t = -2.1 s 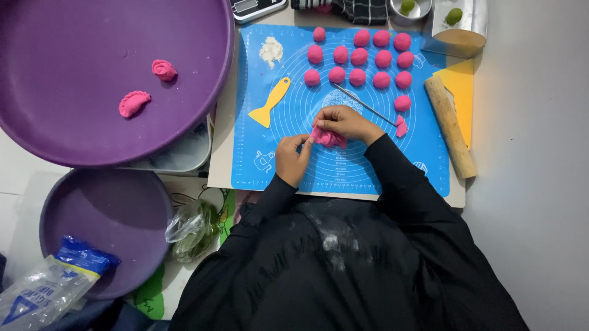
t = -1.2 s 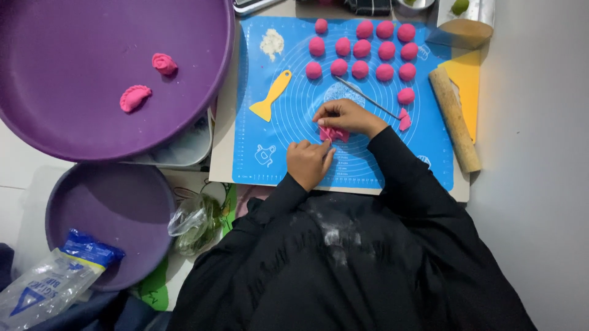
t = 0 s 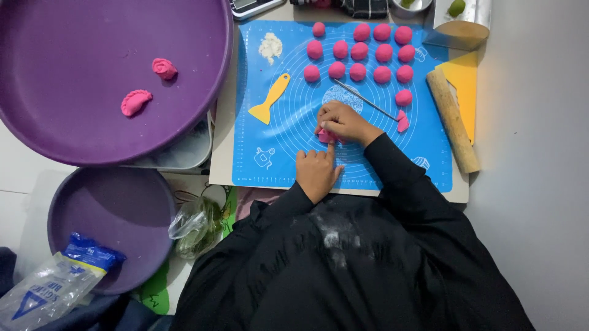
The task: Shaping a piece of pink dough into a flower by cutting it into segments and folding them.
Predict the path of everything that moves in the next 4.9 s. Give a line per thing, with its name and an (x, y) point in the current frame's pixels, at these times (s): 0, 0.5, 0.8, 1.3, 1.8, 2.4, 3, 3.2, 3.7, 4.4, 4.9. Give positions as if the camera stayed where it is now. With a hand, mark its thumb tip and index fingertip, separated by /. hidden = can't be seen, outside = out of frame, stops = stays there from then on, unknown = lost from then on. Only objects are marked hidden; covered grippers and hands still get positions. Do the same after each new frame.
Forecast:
thin metal rod: (365, 99) (365, 99) (365, 99) (365, 99) (365, 99) (365, 99) (365, 99) (365, 99) (365, 99) (361, 100) (359, 134)
left hand: (341, 167)/(333, 144) (341, 167)/(334, 146) (329, 150)/(326, 139) (327, 145)/(329, 125) (325, 142)/(325, 126) (320, 138)/(322, 123) (316, 113)/(320, 100) (342, 114)/(348, 112) (343, 122)/(341, 126) (331, 89)/(339, 82) (333, 118)/(333, 117)
right hand: (319, 125)/(316, 133) (317, 122)/(317, 132) (329, 123)/(329, 123) (330, 147)/(338, 140) (335, 143)/(345, 140) (349, 135)/(350, 127) (343, 129)/(347, 128) (345, 130)/(350, 127) (342, 135)/(348, 123) (374, 112)/(378, 111) (376, 141)/(378, 140)

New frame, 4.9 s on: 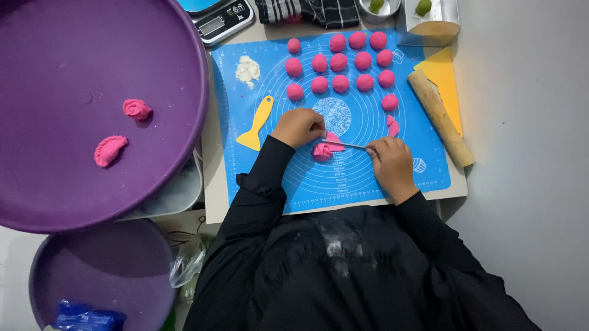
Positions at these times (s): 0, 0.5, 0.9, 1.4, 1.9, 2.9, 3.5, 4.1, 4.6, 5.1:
thin metal rod: (350, 145) (347, 146) (346, 146) (351, 145) (351, 139) (352, 126) (352, 136) (348, 146) (341, 154) (343, 155)
left hand: (320, 132)/(320, 131) (324, 137)/(321, 137) (322, 140)/(320, 139) (321, 138)/(318, 137) (318, 132)/(316, 132) (318, 122)/(312, 120) (321, 130)/(316, 122) (326, 130)/(323, 123) stops
right hand: (368, 149)/(369, 147) (354, 148)/(350, 144) (350, 153)/(343, 143) (341, 159)/(337, 137) (333, 153)/(333, 132) (333, 138)/(330, 117) (334, 152)/(333, 131) (344, 148)/(347, 142) (341, 157)/(349, 157) (342, 162)/(330, 130)

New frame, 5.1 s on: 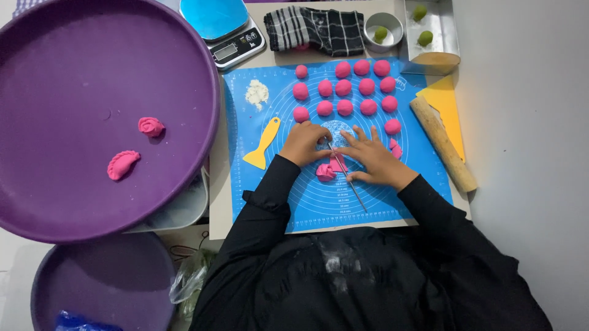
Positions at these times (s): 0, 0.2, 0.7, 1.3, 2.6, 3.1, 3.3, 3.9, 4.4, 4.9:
thin metal rod: (347, 176) (346, 177) (349, 171) (350, 171) (361, 179) (372, 181) (370, 171) stops
left hand: (331, 153)/(329, 142) (329, 152)/(327, 140) (331, 153)/(330, 135) (330, 150)/(331, 134) (335, 154)/(335, 148) (340, 151)/(337, 150) (341, 152)/(339, 151) (336, 159)/(339, 151) (328, 158)/(328, 157) (327, 158)/(329, 154)
right hand: (346, 182)/(335, 151) (339, 181)/(325, 148) (344, 183)/(331, 151) (342, 184)/(334, 146) (360, 187)/(361, 151) (345, 170)/(349, 149) (345, 172)/(347, 165) (342, 170)/(344, 167) (343, 173)/(341, 169) (339, 179)/(337, 171)

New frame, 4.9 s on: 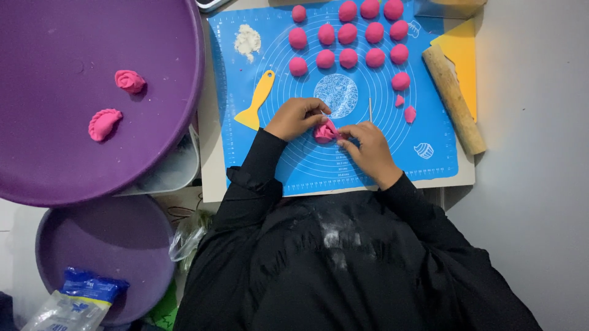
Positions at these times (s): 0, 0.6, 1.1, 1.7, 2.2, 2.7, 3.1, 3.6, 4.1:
left hand: (327, 118)/(329, 114) (327, 116)/(325, 119) (326, 115)/(325, 119) (320, 122)/(319, 123) (319, 124)/(318, 125) (321, 124)/(321, 121) (322, 119)/(320, 126) (313, 132)/(320, 129) (326, 145)/(317, 128)
right hand: (339, 142)/(337, 133) (330, 149)/(332, 120) (325, 144)/(328, 126) (326, 144)/(340, 119) (328, 138)/(331, 122) (323, 144)/(327, 123) (323, 143)/(327, 118) (320, 152)/(327, 117) (347, 139)/(339, 112)

